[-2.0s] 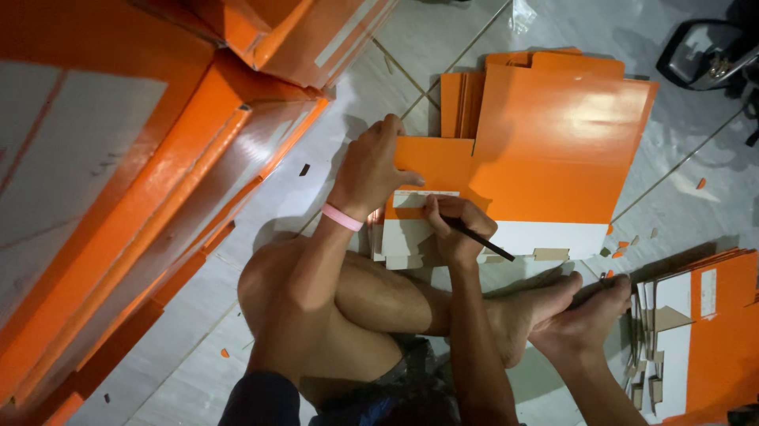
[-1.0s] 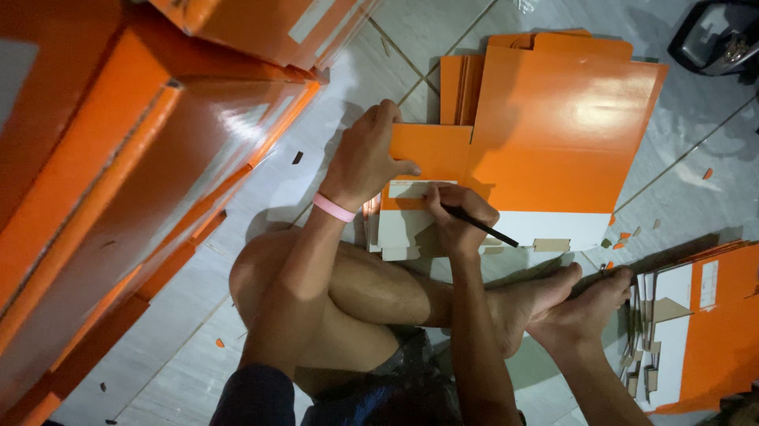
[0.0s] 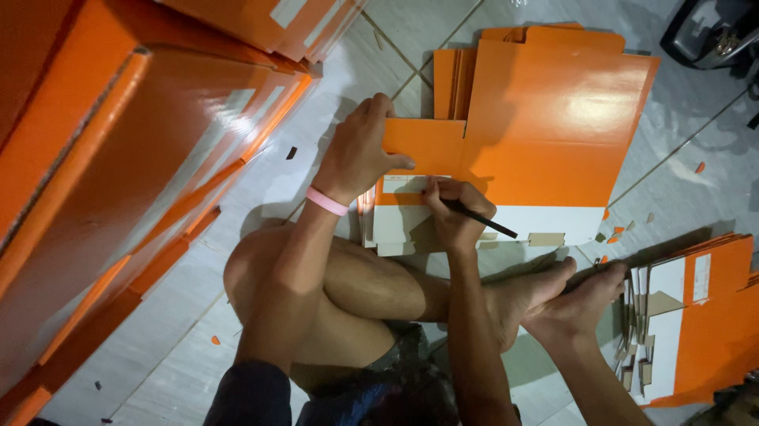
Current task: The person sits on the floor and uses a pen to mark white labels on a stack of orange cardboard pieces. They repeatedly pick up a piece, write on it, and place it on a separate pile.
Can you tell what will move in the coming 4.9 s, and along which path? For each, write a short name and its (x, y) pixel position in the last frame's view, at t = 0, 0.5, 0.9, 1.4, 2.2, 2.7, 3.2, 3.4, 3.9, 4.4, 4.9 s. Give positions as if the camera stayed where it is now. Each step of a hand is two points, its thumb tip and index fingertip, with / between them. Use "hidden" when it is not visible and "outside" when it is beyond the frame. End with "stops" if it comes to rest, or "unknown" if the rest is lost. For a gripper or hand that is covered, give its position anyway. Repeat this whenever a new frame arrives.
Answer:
black pen: (477, 217) (478, 215) (479, 215) (500, 221) (500, 215) (542, 240) (508, 251) (516, 253) (472, 226) stops
flat orange and white cardboard box blank: (535, 147) (535, 147) (535, 147) (535, 147) (535, 147) (573, 154) (577, 167) (588, 182) stops
left hand: (412, 163)/(387, 119) (412, 163)/(387, 117) (412, 163)/(387, 118) (412, 164)/(388, 120) (408, 154)/(388, 123) (446, 162)/(446, 120) (448, 195)/(472, 167) (452, 193)/(469, 178) (425, 155)/(419, 138) (419, 157)/(413, 136) (419, 160)/(410, 135)
right hand: (622, 262)/(570, 232) (623, 264)/(569, 233) (621, 263)/(567, 235) (460, 187)/(465, 198) (456, 182)/(461, 197) (490, 195)/(493, 214) (462, 210)/(468, 229) (466, 210)/(470, 229) (426, 194)/(433, 196) (423, 196)/(432, 203) (428, 193)/(434, 197)

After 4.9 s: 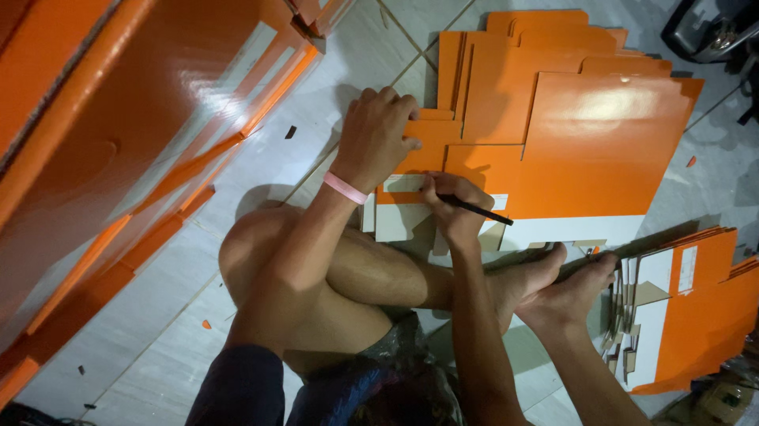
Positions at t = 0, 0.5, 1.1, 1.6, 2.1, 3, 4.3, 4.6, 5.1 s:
black pen: (473, 208) (474, 209) (479, 208) (483, 209) (478, 209) (493, 214) (458, 203) (454, 204) (462, 205)
left hand: (419, 144)/(411, 118) (416, 146)/(408, 120) (415, 146)/(406, 121) (415, 145)/(406, 120) (415, 146)/(405, 121) (414, 151)/(406, 122) (404, 129)/(398, 116) (405, 132)/(396, 121) (405, 135)/(396, 115)
right hand: (427, 179)/(433, 183) (428, 180)/(435, 182) (431, 178)/(438, 187) (432, 180)/(437, 181) (432, 179)/(439, 188) (449, 181)/(455, 198) (410, 170)/(417, 173) (409, 172)/(414, 181) (412, 172)/(419, 180)

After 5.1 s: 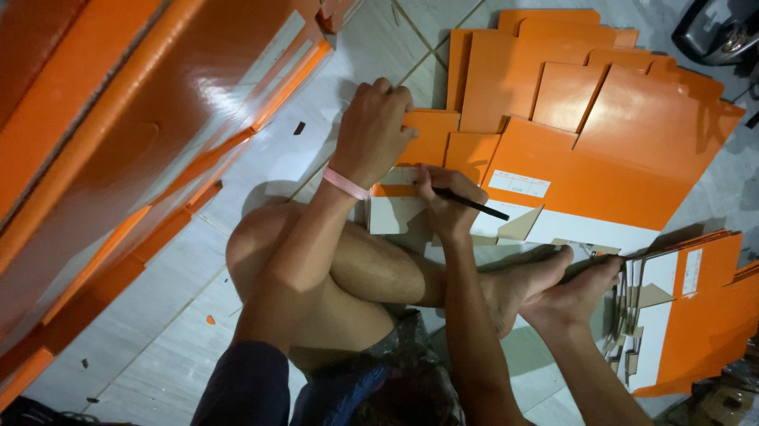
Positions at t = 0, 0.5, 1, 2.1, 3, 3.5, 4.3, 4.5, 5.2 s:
black pen: (468, 204) (467, 202) (467, 200) (471, 197) (484, 204) (487, 204) (506, 209) (543, 235) (458, 197)
flat orange and white cardboard box blank: (499, 103) (499, 103) (499, 103) (499, 103) (499, 103) (499, 103) (507, 107) (541, 108) (564, 98)
left hand: (413, 132)/(405, 112) (415, 132)/(406, 111) (415, 133)/(405, 113) (411, 133)/(404, 111) (411, 135)/(404, 111) (407, 136)/(401, 111) (400, 131)/(395, 110) (439, 138)/(430, 122) (409, 122)/(398, 114)
right hand: (419, 170)/(426, 178) (421, 169)/(428, 178) (422, 171)/(428, 176) (425, 171)/(432, 177) (441, 169)/(443, 179) (442, 170)/(448, 177) (461, 177)/(466, 195) (493, 195)/(495, 214) (414, 168)/(419, 174)

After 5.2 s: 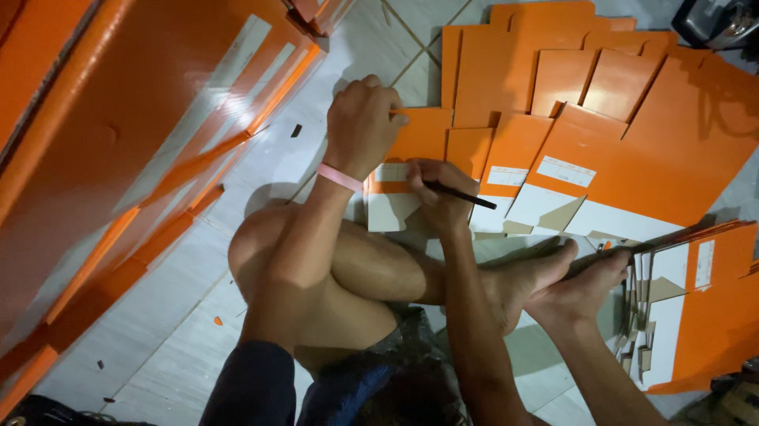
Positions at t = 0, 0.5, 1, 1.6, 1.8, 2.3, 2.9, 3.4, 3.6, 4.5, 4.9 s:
black pen: (458, 194) (460, 194) (463, 191) (466, 191) (465, 190) (470, 191) (469, 189) (470, 190) (487, 198) (487, 195) (569, 213)
right hand: (413, 167)/(418, 172) (413, 168)/(419, 173) (417, 168)/(422, 169) (418, 166)/(424, 168) (418, 165)/(424, 169) (421, 165)/(427, 168) (423, 165)/(429, 171) (425, 167)/(432, 174) (439, 167)/(443, 173) (442, 167)/(447, 173) (522, 183)/(521, 192)

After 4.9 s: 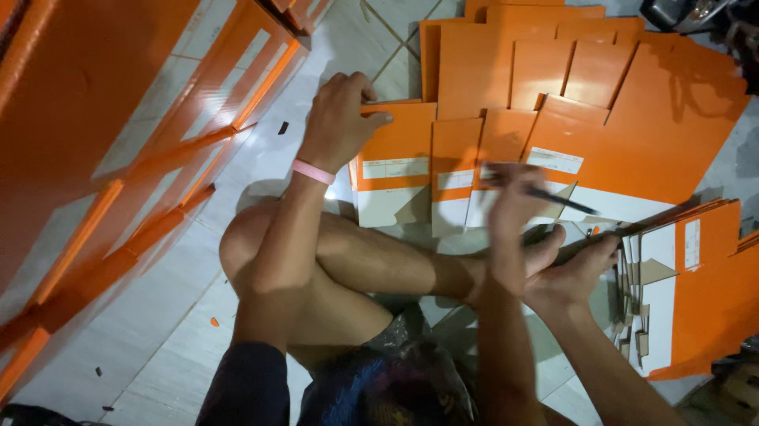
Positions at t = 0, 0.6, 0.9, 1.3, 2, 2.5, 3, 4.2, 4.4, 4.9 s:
black pen: (555, 199) (635, 167) (561, 163) (575, 177) (601, 200) outside (593, 178) (679, 238) (670, 245) (570, 198)
flat orange and white cardboard box blank: (644, 148) (565, 139) (531, 138) (550, 175) (554, 158) (724, 296) (716, 318) stops
flat orange and white cardboard box blank: (598, 85) (513, 56) hidden hidden hidden hidden hidden hidden hidden hidden
flat orange and white cardboard box blank: (540, 80) (455, 75) hidden hidden hidden hidden hidden hidden hidden hidden
stack of orange cardboard box blanks: (473, 89) (473, 89) (473, 89) (473, 89) (473, 89) (455, 112) (480, 110) (534, 110) (536, 106) (515, 84)
left hand: (388, 118)/(368, 104) (382, 125)/(362, 106) (388, 133)/(365, 99) (381, 193)/(360, 166) (420, 156)/(382, 119) (388, 130)/(354, 74) (374, 110)/(367, 74) (462, 223)/(485, 150) (463, 214)/(485, 152) (449, 183)/(482, 142)
right hand: (508, 172)/(507, 181) (627, 146)/(637, 156) (572, 144)/(591, 120) (681, 148)/(656, 136) (629, 175)/(627, 159) outside/(758, 354) (594, 172)/(621, 151) (675, 193)/(648, 169) (694, 206)/(641, 165) (570, 177)/(585, 165)

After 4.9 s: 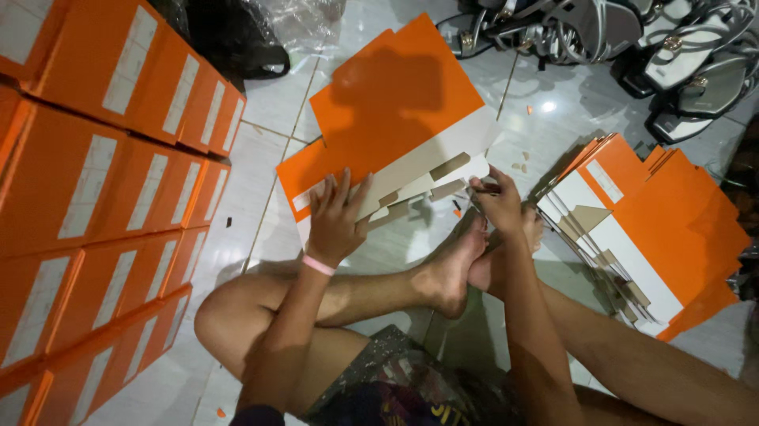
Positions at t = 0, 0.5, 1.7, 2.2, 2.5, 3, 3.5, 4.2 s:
black pen: (484, 192) (468, 188) hidden (372, 221) (456, 178) (476, 174) (432, 194) (379, 217)
stack of orange cardboard box blanks: (391, 133) (387, 137) (390, 125) (389, 100) (387, 111) (361, 118) (373, 114) (382, 125)
left hand: (369, 216)/(370, 175) (355, 211)/(365, 175) (362, 206)/(367, 174) (335, 198)/(336, 168) (327, 195)/(330, 167) (321, 191)/(309, 163) (348, 201)/(345, 163) (356, 197)/(361, 167)
right hand: (471, 176)/(482, 163) (451, 171)/(454, 166) (410, 184)/(410, 167) (383, 200)/(381, 185) (459, 164)/(475, 159) (481, 149)/(476, 149) (461, 151)/(463, 129) (391, 198)/(389, 184)

